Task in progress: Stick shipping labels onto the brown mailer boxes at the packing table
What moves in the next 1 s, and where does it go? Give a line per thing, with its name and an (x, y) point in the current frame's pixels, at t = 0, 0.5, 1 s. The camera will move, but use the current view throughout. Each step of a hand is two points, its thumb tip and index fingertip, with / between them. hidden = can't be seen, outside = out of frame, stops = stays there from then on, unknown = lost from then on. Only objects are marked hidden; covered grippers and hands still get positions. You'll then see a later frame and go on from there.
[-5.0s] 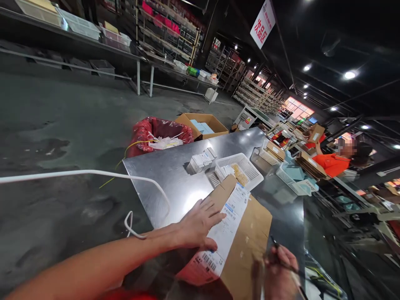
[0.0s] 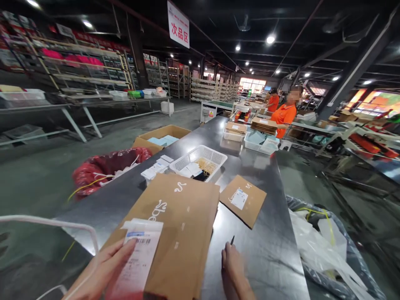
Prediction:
long white shipping label: (138, 258) (122, 281) outside
left hand: (141, 237)/(144, 245) (133, 252)/(140, 258) outside

